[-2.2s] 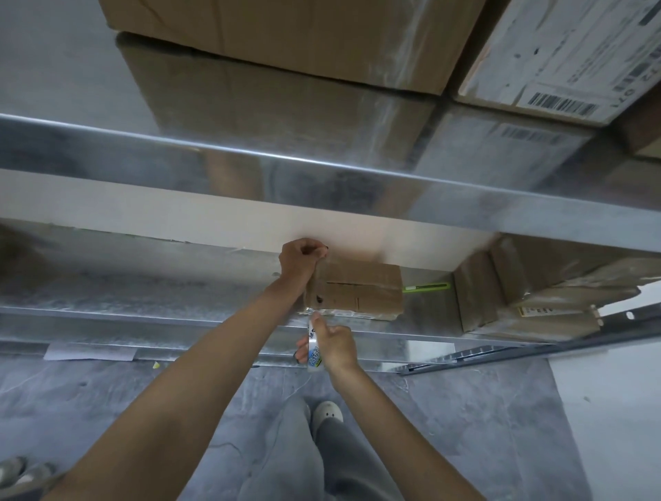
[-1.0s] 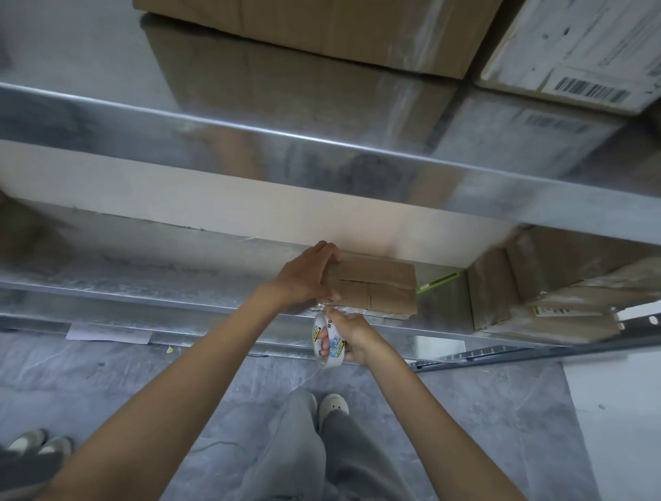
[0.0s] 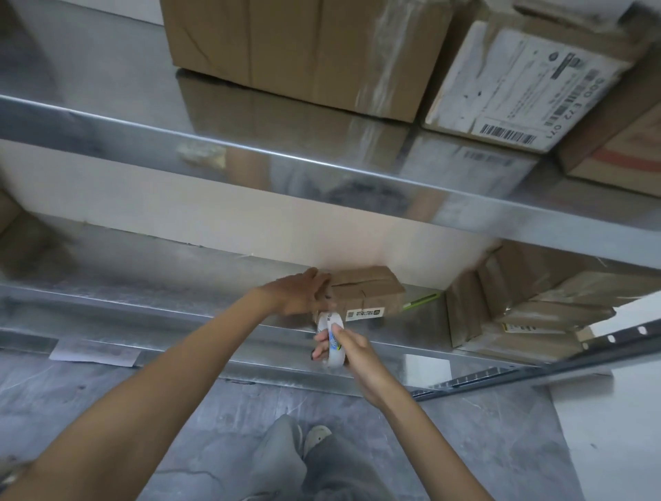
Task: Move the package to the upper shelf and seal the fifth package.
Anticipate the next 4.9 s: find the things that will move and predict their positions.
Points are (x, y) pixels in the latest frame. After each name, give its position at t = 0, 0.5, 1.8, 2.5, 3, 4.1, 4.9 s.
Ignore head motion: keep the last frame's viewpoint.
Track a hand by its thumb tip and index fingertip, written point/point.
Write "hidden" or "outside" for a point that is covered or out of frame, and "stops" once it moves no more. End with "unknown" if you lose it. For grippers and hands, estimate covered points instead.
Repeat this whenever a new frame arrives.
small oblong cardboard box with white label: (359, 293) (352, 290) (354, 281) (355, 297) (351, 301) (356, 297) (350, 281)
roll of clear tape: (333, 339) (329, 336) (330, 331) (330, 353) (331, 360) (332, 324) (323, 336)
left hand: (336, 307)/(328, 284) (321, 277)/(317, 289) (332, 287)/(326, 256) (328, 276)/(324, 279) (323, 278)/(313, 274) (333, 288)/(328, 282) (315, 257)/(311, 265)
right hand: (333, 326)/(315, 340) (330, 313)/(320, 355) (326, 294)/(319, 325) (331, 322)/(325, 355) (326, 320)/(323, 354) (343, 310)/(325, 342) (325, 312)/(312, 338)

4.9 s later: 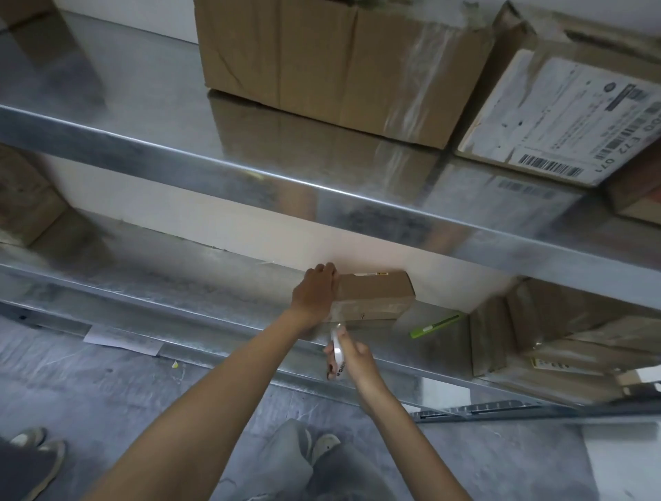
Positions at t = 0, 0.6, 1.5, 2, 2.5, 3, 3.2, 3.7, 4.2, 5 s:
roll of clear tape: (337, 353) (343, 349) (344, 356) (336, 347) (338, 340) (333, 338) (333, 339) (336, 344) (335, 347) (334, 341)
green utility knife: (436, 326) (436, 326) (436, 326) (436, 326) (420, 323) (410, 263) (384, 247) (381, 272) (364, 296) (345, 288)
left hand: (335, 270)/(331, 277) (349, 274)/(341, 267) (346, 325)/(346, 324) (339, 317)/(343, 320) (341, 312)/(344, 314) (339, 309)/(341, 311) (341, 310)/(343, 311) (341, 313)/(343, 314) (339, 317)/(340, 314) (336, 309)/(338, 308)
right hand: (340, 328)/(326, 354) (341, 341)/(329, 352) (341, 342)/(334, 356) (443, 340)/(435, 334) (429, 339)/(427, 321) (412, 265)/(407, 263) (384, 255)/(378, 243) (377, 259)/(361, 273) (363, 298)/(360, 299) (342, 290)/(346, 302)

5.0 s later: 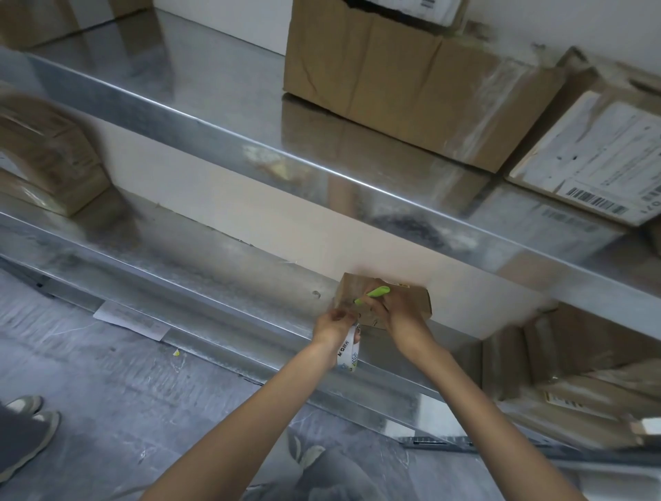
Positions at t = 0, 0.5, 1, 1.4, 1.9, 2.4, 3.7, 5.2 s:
roll of clear tape: (348, 347) (348, 349) (349, 350) (349, 350) (346, 348) (329, 340) (380, 336) (411, 305)
green utility knife: (373, 294) (399, 290) (382, 302) (379, 304) (408, 286) (385, 300) (434, 327) (466, 369)
left hand: (354, 316)/(356, 316) (354, 318)/(356, 319) (355, 322)/(356, 322) (356, 321)/(357, 321) (355, 320)/(356, 322) (348, 307)/(343, 322) (397, 310)/(404, 317) (417, 287)/(411, 283)
right hand: (365, 297)/(369, 309) (390, 285)/(387, 290) (379, 304)/(373, 302) (377, 305)/(372, 305) (399, 288)/(396, 300) (353, 306)/(355, 279) (433, 333)/(436, 320) (406, 300)/(407, 317)

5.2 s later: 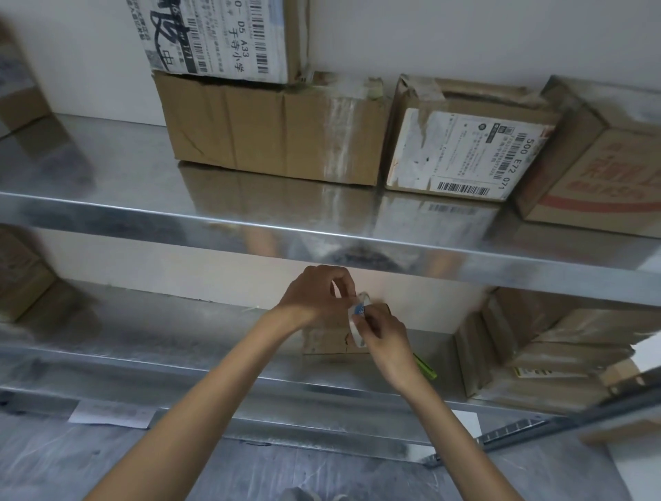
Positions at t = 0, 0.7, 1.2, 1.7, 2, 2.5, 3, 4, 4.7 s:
small oblong cardboard box with white label: (337, 336) (337, 336) (337, 336) (337, 336) (349, 328) (349, 328) (353, 324) (339, 348) (339, 343)
roll of clear tape: (359, 319) (373, 309) (376, 301) (406, 320) (420, 341) (406, 347) (411, 347) stops
left hand: (360, 301)/(353, 299) (361, 309)/(359, 312) (356, 300)/(354, 315) (308, 295)/(311, 295) (316, 317)/(310, 301) (323, 340)/(313, 312) (307, 324)/(308, 316) (315, 366)/(301, 336) (321, 377)/(296, 325)
right hand: (357, 316)/(362, 332) (363, 311)/(371, 328) (366, 308)/(363, 316) (408, 311)/(402, 333) (419, 337)/(412, 346) (401, 340)/(396, 346) (320, 376)/(312, 336) (342, 431)/(322, 374) (309, 375)/(306, 315)

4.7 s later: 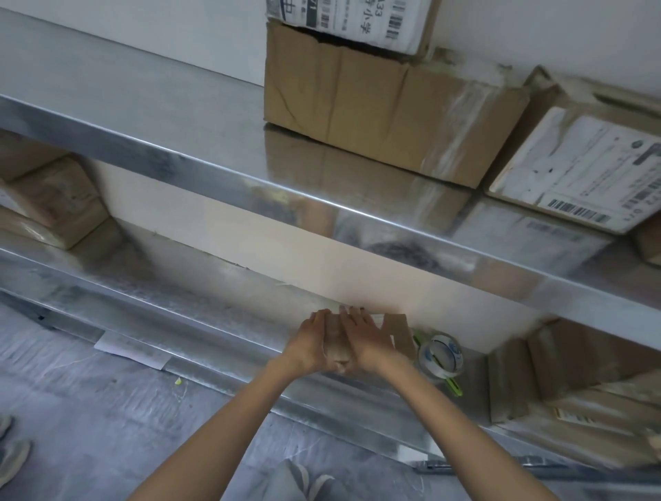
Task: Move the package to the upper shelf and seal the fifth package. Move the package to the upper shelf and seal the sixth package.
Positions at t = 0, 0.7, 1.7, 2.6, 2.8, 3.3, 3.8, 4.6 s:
small oblong cardboard box with white label: (370, 339) (372, 333) (375, 339) (362, 322) (373, 318) (389, 323) (542, 417) outside
left hand: (346, 368)/(329, 310) (347, 342)/(334, 312) (348, 364)/(326, 300) (344, 332)/(320, 301) (338, 301)/(322, 307) (316, 290)/(324, 316) (381, 377)/(380, 371) outside
right hand: (335, 363)/(342, 304) (351, 406)/(348, 342) (351, 371)/(346, 336) (377, 322)/(404, 290) (408, 316)/(424, 301) (452, 344)/(456, 322) outside outside

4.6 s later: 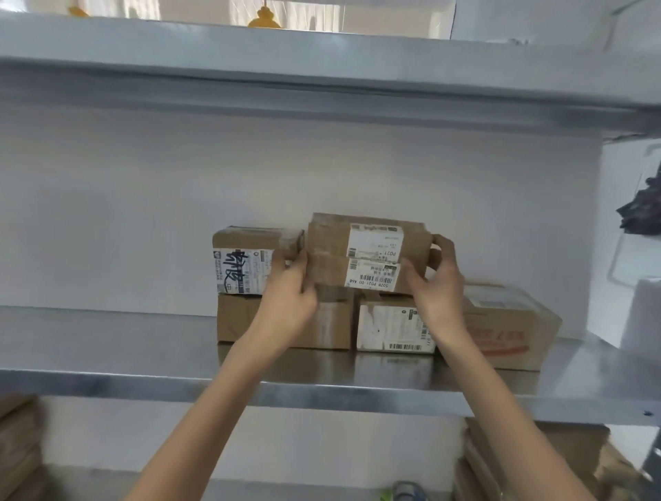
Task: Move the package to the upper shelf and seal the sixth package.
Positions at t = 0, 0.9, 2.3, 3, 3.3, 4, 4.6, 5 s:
small oblong cardboard box with white label: (368, 254) (357, 261) stops
flat cardboard box with label and red print: (553, 449) (553, 449) (553, 449) (542, 451) (514, 443) (372, 452) outside outside
left hand: (313, 270)/(314, 242) (334, 305)/(347, 290) (475, 476)/(483, 450) (504, 430)/(515, 421) (472, 414)/(464, 407) (322, 456)/(325, 423) (318, 496)/(296, 491) (321, 481)/(293, 470)
right hand: (405, 259)/(423, 237) (392, 266)/(417, 233) (571, 471)/(556, 451) (609, 436)/(598, 428) (592, 439)/(581, 441) (428, 473)/(425, 442) (379, 493)/(376, 497) (366, 491)/(378, 487)

